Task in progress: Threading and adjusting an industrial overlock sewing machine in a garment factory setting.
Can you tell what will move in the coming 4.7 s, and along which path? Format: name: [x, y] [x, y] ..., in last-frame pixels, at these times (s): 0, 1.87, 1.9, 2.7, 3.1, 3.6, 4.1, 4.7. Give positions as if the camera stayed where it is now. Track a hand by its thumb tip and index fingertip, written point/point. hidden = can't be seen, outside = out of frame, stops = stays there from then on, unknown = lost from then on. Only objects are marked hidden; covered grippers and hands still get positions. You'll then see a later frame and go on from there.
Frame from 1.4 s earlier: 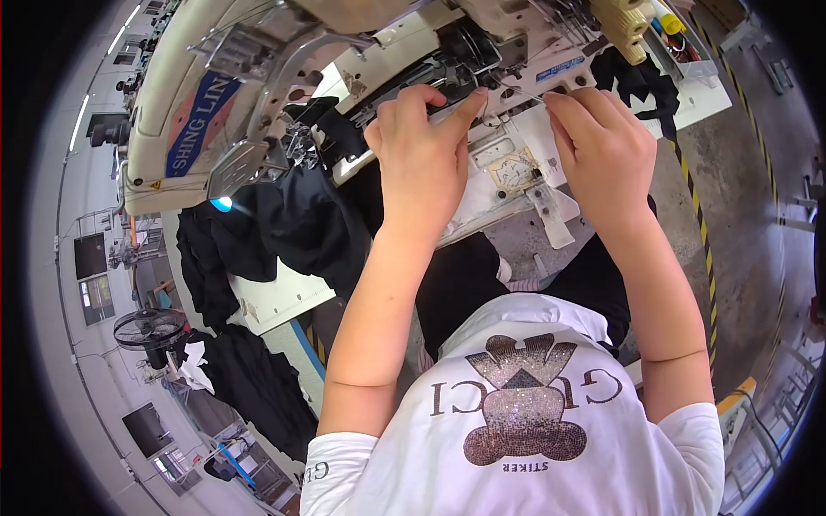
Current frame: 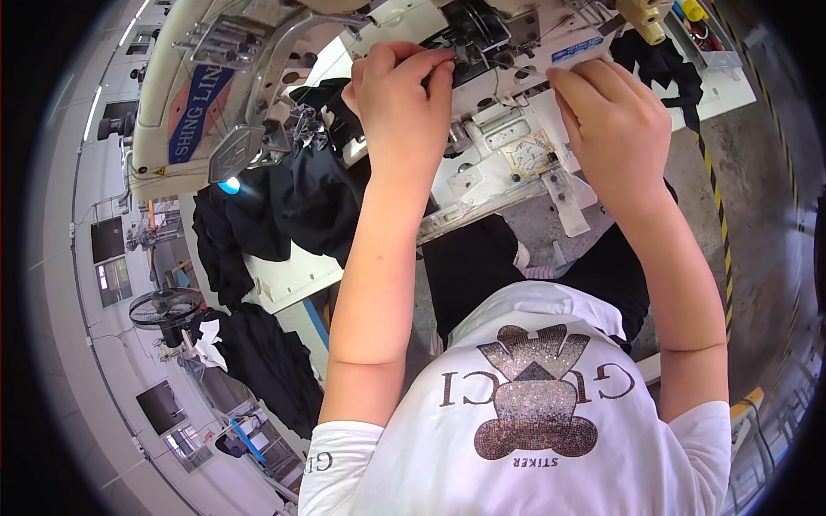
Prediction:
metal tweezers: [534, 70] [539, 63] [541, 64] [536, 72] [530, 74] [513, 58] [511, 56] [508, 54]
right hand: [570, 100]/[565, 84] [575, 86]/[571, 76] [573, 83]/[569, 74] [570, 98]/[573, 94] [565, 101]/[568, 97] [552, 90]/[557, 93] [545, 85]/[550, 89] [545, 81]/[547, 86]

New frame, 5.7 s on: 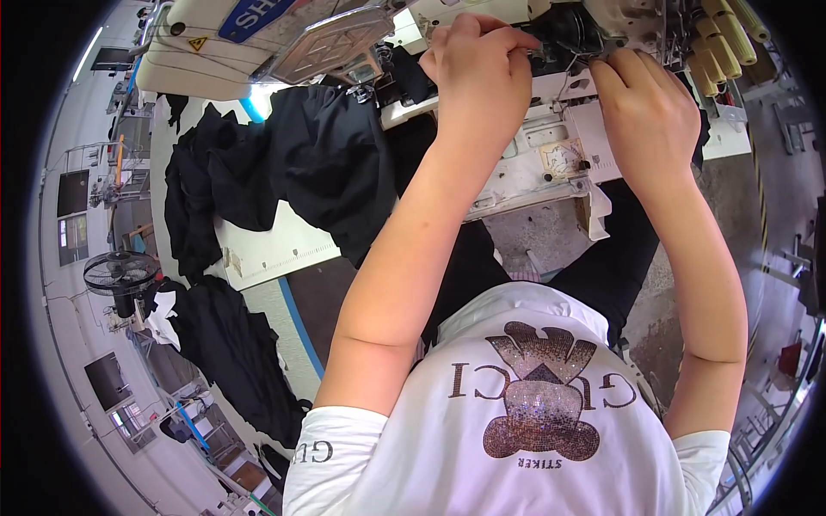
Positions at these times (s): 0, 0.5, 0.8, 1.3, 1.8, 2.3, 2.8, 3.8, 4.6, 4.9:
metal tweezers: [587, 59] [590, 60] [588, 61] hidden hidden hidden hidden [630, 121] [518, 98] [521, 93]
thin sewing thread: [565, 70] [567, 75] [566, 74] [565, 71] [567, 72] [567, 71] [568, 67] [487, 60] stops
left hand: [516, 52]/[534, 48] [510, 62]/[546, 66] [518, 51]/[534, 47] [535, 48]/[537, 41] [520, 51]/[519, 47] [516, 51]/[519, 45] [534, 54]/[535, 48] [448, 59]/[444, 60] [438, 65]/[430, 64] [442, 69]/[435, 65]
right hand: [609, 86]/[611, 89] [617, 86]/[618, 87] [615, 87]/[617, 88] [606, 90]/[609, 92] [615, 89]/[617, 92] [606, 88]/[609, 93] [604, 89]/[608, 93] [652, 144]/[657, 128] [532, 120]/[532, 53] [536, 115]/[537, 53]

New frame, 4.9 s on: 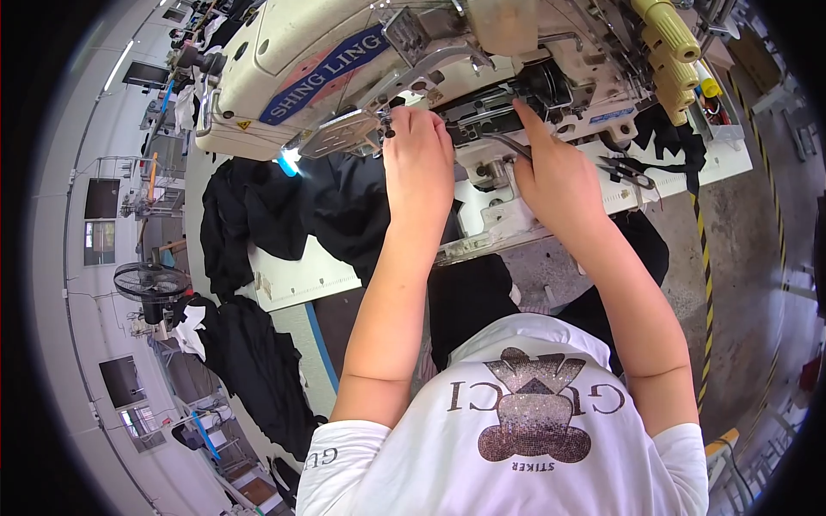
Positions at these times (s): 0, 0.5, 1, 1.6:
thin sewing thread: [475, 117] [497, 99] [478, 118] [432, 146]
left hand: [442, 126]/[436, 123] [450, 86]/[457, 87] [445, 130]/[444, 131] [412, 157]/[402, 180]

